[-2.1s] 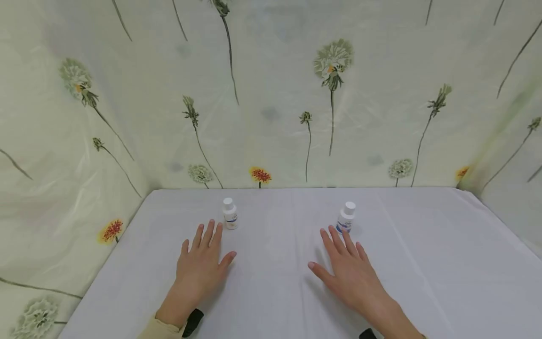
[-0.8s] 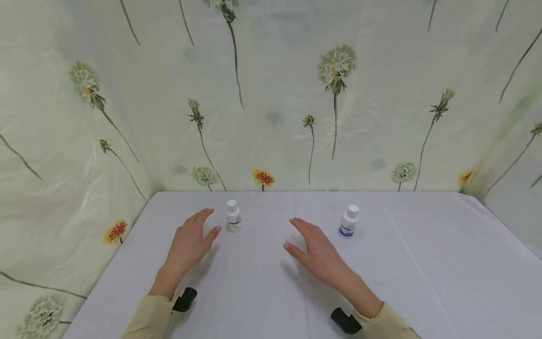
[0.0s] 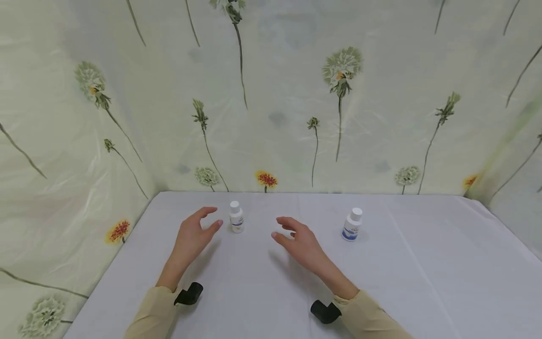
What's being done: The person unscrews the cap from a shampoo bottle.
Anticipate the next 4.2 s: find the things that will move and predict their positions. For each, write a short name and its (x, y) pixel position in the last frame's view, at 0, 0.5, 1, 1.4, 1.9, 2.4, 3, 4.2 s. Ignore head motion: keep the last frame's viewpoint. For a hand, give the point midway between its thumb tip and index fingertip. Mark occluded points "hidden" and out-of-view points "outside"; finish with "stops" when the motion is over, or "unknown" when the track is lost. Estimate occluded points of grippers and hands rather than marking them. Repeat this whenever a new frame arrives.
left hand: (231, 214) (235, 212) (238, 210) (240, 208) (241, 207) (243, 207) (246, 204) (247, 204)
right hand: (285, 225) (275, 222) (270, 219) (266, 219) (263, 218) (257, 219) (250, 218) (248, 219)

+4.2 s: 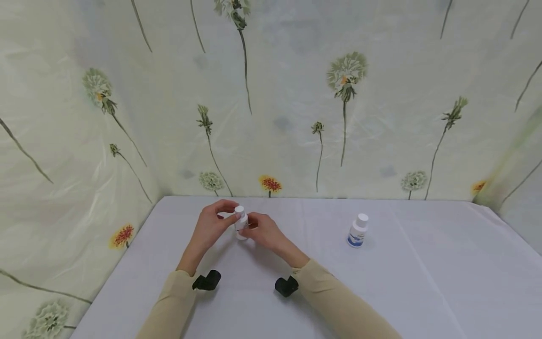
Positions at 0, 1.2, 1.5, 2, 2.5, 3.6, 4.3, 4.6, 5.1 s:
small white bottle with pale label: (241, 225) (259, 229) (264, 231) (274, 235) (281, 239) (303, 251) (309, 259) stops
white screw cap: (240, 210) (257, 214) (263, 216) (271, 219) (278, 223) (301, 235) (306, 242) stops
left hand: (251, 209) (268, 213) (274, 215) (282, 218) (290, 221) (312, 232) (316, 240) (319, 239) (321, 243)
right hand: (252, 224) (268, 229) (273, 232) (281, 234) (288, 237) (309, 249) (315, 256) stops

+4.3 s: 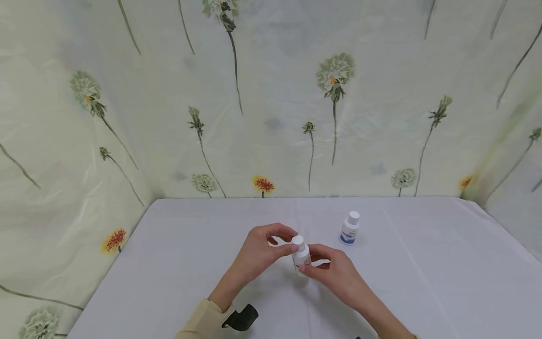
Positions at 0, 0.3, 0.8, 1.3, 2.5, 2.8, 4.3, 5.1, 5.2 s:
white screw cap: (298, 241) (299, 241) (297, 243) (294, 242) (290, 248) stops
left hand: (308, 238) (311, 237) (313, 241) (309, 239) (302, 245) (303, 243) (301, 246) stops

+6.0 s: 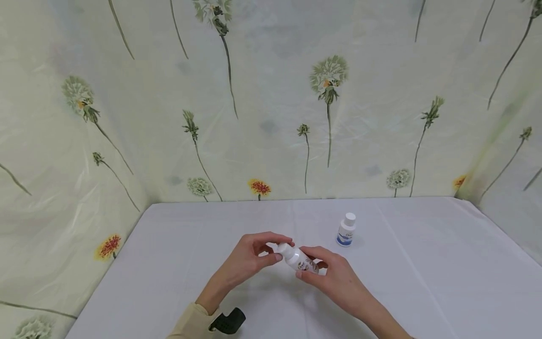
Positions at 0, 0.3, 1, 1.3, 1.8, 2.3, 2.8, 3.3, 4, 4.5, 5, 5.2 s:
white screw cap: (284, 250) (283, 249) (282, 250) (282, 250) (280, 250) (282, 249) (281, 249) (278, 246) (276, 243) (274, 241) stops
left hand: (297, 246) (296, 248) (298, 247) (297, 247) (296, 248) (297, 247) (296, 248) (294, 243) (289, 241) (288, 239) stops

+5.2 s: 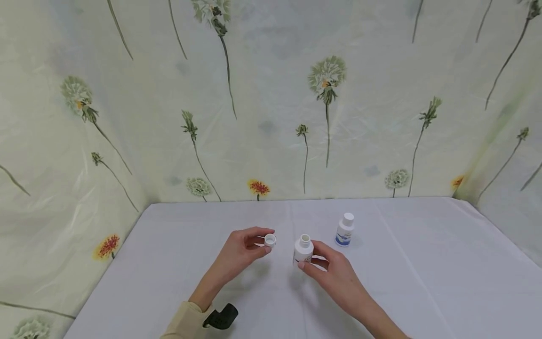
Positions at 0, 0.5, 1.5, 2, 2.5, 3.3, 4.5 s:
small white bottle with pale label: (302, 252) (301, 254) (285, 247) (277, 239) (273, 231) (258, 228) (253, 227)
white screw cap: (270, 240) (263, 240) (238, 241) (237, 238) (234, 235) stops
left hand: (284, 238) (276, 239) (253, 240) (250, 236) (247, 235) (242, 232) (242, 232)
right hand: (307, 251) (307, 252) (292, 244) (284, 236) (280, 228) (267, 225) (262, 225)

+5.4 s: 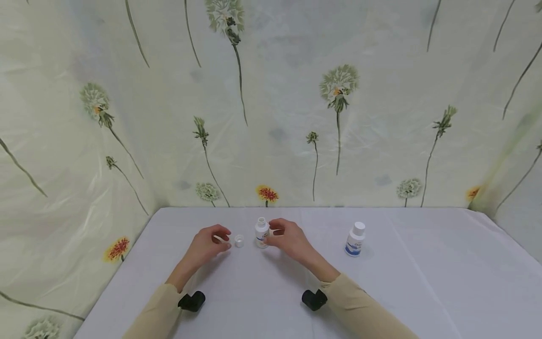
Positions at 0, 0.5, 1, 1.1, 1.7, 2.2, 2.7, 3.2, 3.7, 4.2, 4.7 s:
left hand: (242, 237) (246, 241) (256, 243) (258, 243) (270, 246) (283, 248) (297, 250) (307, 248) (315, 246) (323, 246) (330, 244)
right hand: (276, 229) (285, 234) (292, 241) (293, 242) (303, 246) (313, 250) (329, 250) (340, 253) (355, 253) (364, 254) (371, 252)

